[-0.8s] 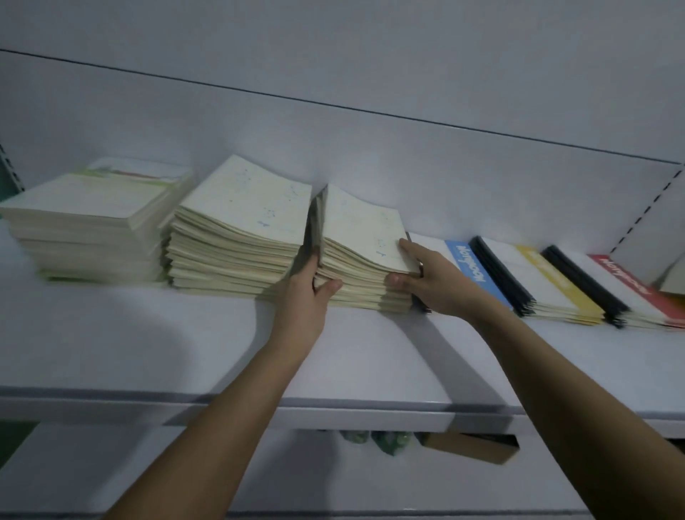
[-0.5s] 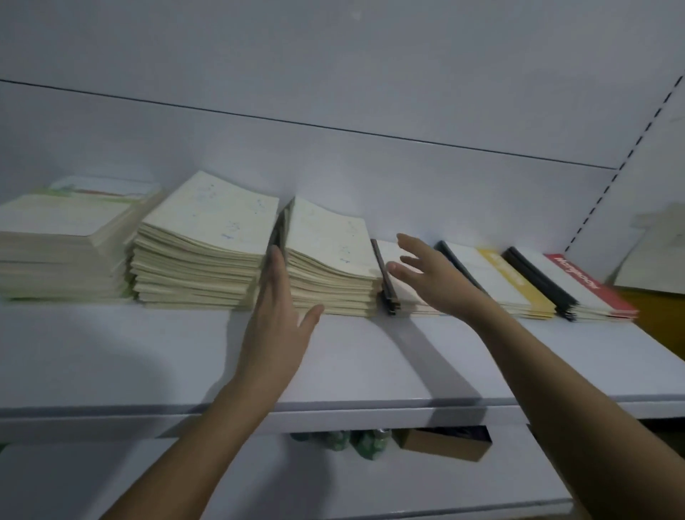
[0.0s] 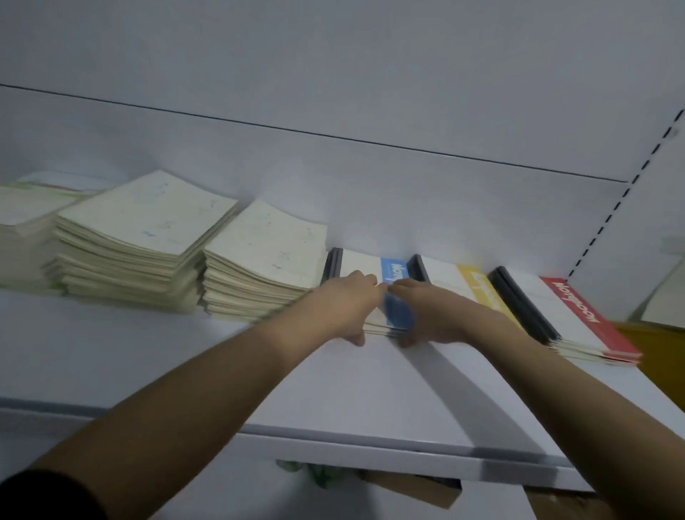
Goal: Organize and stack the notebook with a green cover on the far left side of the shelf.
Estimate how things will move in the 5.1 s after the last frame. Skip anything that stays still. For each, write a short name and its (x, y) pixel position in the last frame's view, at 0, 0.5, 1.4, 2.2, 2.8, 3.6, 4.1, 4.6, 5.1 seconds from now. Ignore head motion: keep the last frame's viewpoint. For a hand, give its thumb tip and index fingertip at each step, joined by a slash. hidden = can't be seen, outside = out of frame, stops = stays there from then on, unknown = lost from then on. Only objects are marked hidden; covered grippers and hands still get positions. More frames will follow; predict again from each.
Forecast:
left hand: (363, 335)/(382, 285) (342, 325)/(372, 279) (366, 306)/(372, 273) (354, 256)/(363, 265) (374, 249)/(365, 251) (349, 309)/(377, 293) (462, 256)/(436, 269) (455, 254)/(437, 265) (457, 250)/(445, 263)
right hand: (396, 340)/(385, 286) (394, 324)/(386, 297) (373, 315)/(379, 288) (401, 256)/(401, 272) (398, 262)/(402, 277) (416, 319)/(395, 303) (491, 267)/(500, 267) (491, 269)/(490, 278) (488, 269)/(490, 270)

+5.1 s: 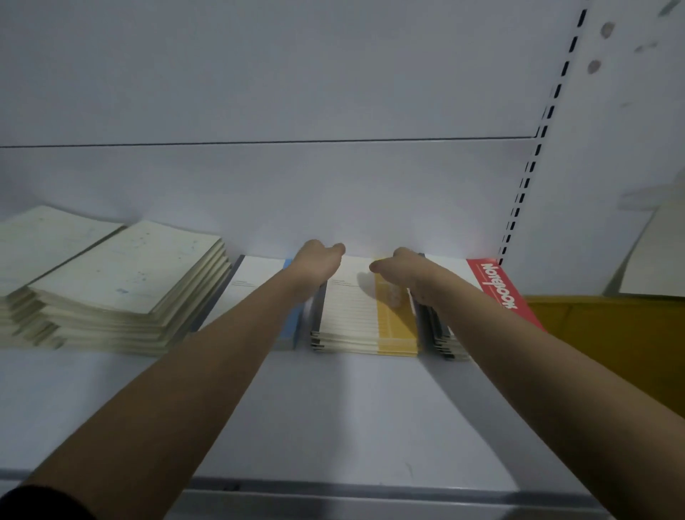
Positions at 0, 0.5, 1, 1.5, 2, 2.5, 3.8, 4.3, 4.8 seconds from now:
stack of red-striped notebooks: (482, 295) (482, 295) (482, 295) (482, 295) (476, 306) (469, 308) (476, 306) (489, 303) (489, 303)
left hand: (340, 246)/(335, 261) (350, 354)/(374, 297) (344, 344)/(369, 294) (417, 307)/(403, 248) (458, 234)/(435, 254) (450, 255)/(450, 269) (463, 256)/(426, 252) (473, 359)/(484, 278) (459, 350)/(488, 282)
right hand: (374, 263)/(391, 262) (394, 354)/(374, 328) (388, 343)/(363, 310) (407, 292)/(389, 268) (502, 248)/(491, 270) (502, 264)/(489, 267) (513, 256)/(504, 260) (533, 362)/(506, 304) (535, 360)/(516, 309)

